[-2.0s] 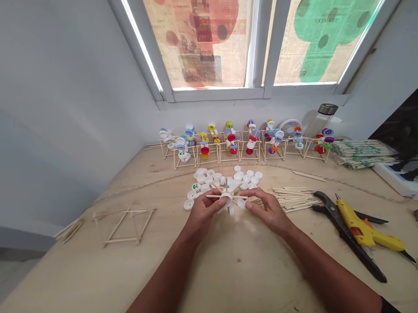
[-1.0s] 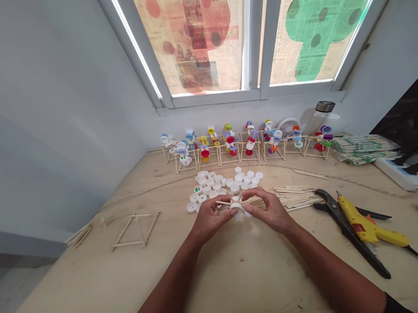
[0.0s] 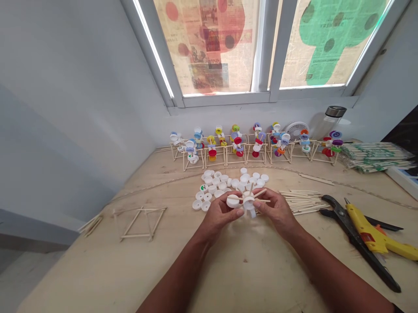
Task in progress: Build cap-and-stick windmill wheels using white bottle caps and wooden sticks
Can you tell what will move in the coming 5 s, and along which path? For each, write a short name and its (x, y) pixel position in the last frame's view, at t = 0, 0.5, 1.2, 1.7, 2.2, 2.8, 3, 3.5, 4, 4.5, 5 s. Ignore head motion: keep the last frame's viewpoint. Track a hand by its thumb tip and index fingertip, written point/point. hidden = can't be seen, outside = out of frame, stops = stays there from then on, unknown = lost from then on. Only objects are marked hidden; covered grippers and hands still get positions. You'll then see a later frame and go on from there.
white cap-and-stick windmill wheel: (248, 199) (245, 201) (222, 189) (229, 199) (233, 201) (233, 203) (231, 200) (232, 198) (233, 198) (241, 198) (240, 203)
left hand: (245, 213)/(244, 198) (244, 209)/(241, 199) (224, 196)/(218, 187) (239, 205)/(232, 197) (239, 208)/(236, 200) (239, 208)/(236, 199) (238, 206)/(234, 200) (233, 203)/(228, 193) (232, 204)/(231, 193) (233, 205)/(234, 196) (242, 213)/(239, 200)
right hand: (254, 203)/(251, 196) (251, 206)/(249, 199) (262, 190)/(259, 187) (258, 201)/(251, 187) (255, 191)/(252, 195) (247, 197)/(241, 203) (313, 185)/(309, 187) (272, 194)/(266, 190) (239, 205)/(238, 193) (246, 204)/(246, 197) (244, 209)/(246, 204)

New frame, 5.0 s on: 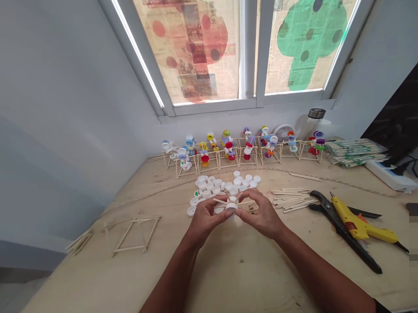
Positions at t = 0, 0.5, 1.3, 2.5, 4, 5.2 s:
white cap-and-stick windmill wheel: (232, 204) (223, 201) (209, 193) (208, 191) (233, 205) (211, 195)
yellow hot glue gun: (355, 223) (355, 223) (355, 223) (355, 223) (355, 223) (347, 218)
left hand: (234, 213)/(232, 202) (225, 206)/(221, 199) (210, 196)/(205, 190) (209, 197)/(207, 191) (233, 212)/(232, 205) (213, 196)/(210, 193)
right hand: (236, 209)/(238, 205) (260, 183)/(252, 183) (259, 192)/(256, 191) (239, 208)/(237, 207) (236, 211)/(236, 208) (346, 212)/(336, 207)

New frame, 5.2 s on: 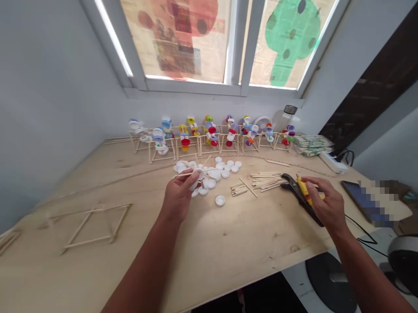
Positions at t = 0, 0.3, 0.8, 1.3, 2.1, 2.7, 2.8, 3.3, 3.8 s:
white cap-and-stick windmill wheel: (198, 175) (206, 176) (206, 177) (205, 176) (199, 174) stops
yellow hot glue gun: (308, 190) (309, 193) (309, 195) (302, 164) (238, 183) stops
right hand: (309, 184)/(302, 182) (324, 204)/(319, 193) (319, 202)/(312, 192) (283, 164)/(286, 166) (232, 185)/(233, 187) (231, 185)/(238, 191) stops

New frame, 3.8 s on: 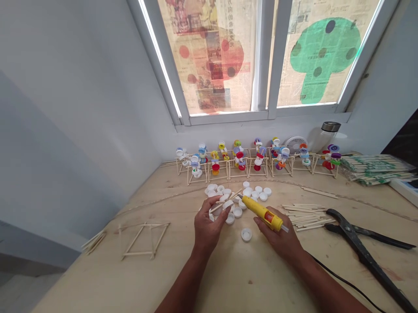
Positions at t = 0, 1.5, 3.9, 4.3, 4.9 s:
yellow hot glue gun: (263, 213) (352, 207) (380, 251) stops
left hand: (229, 209)/(223, 198) (227, 207)/(220, 200) (222, 203)/(217, 199) unknown
right hand: (256, 218)/(267, 228) (335, 212)/(335, 203) outside (260, 248)/(254, 234) (247, 238)/(247, 233)

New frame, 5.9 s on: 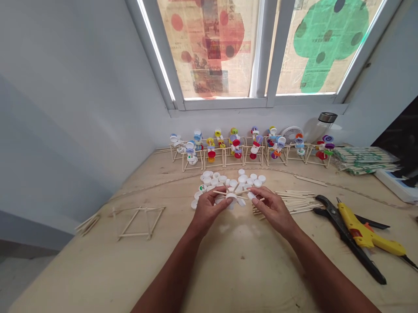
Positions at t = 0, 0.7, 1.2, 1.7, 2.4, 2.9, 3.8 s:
white cap-and-stick windmill wheel: (231, 197) (235, 201) (235, 199) (235, 200) (235, 200) (240, 204) (237, 202)
white bottle cap: (251, 196) (250, 203) (249, 202) (249, 202) (248, 200) (252, 207) (250, 205)
left hand: (233, 200)/(230, 191) (236, 205)/(234, 197) (237, 205)/(233, 199) (236, 206)/(234, 198) (235, 206)/(234, 194) (239, 212)/(239, 200) (238, 208)/(235, 196)
right hand: (253, 199)/(246, 190) (249, 205)/(243, 196) (248, 207)/(243, 197) (248, 205)/(246, 197) (255, 202)/(247, 194) (254, 208)/(245, 198) (255, 206)/(247, 193)

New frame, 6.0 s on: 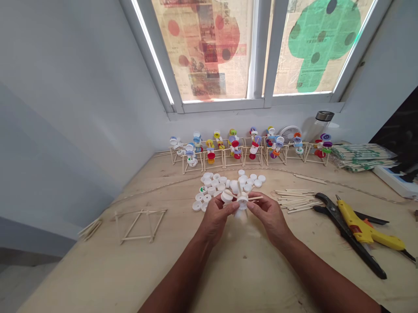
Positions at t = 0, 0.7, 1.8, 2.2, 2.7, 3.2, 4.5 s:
white cap-and-stick windmill wheel: (242, 200) (230, 196) (183, 178) (186, 179) stops
white bottle cap: (234, 186) (222, 182) (171, 172) (174, 172) stops
white bottle cap: hidden hidden hidden hidden (218, 230) (221, 228) (207, 215)
left hand: (239, 205)/(239, 198) (229, 198)/(228, 191) (187, 181)/(183, 181) (189, 182)/(185, 180) stops
right hand: (247, 203)/(245, 197) (249, 200)/(246, 194) (198, 213)/(195, 208) (199, 225)/(198, 225) (227, 233)/(223, 233) (227, 214)/(223, 213) (212, 228)/(209, 230)

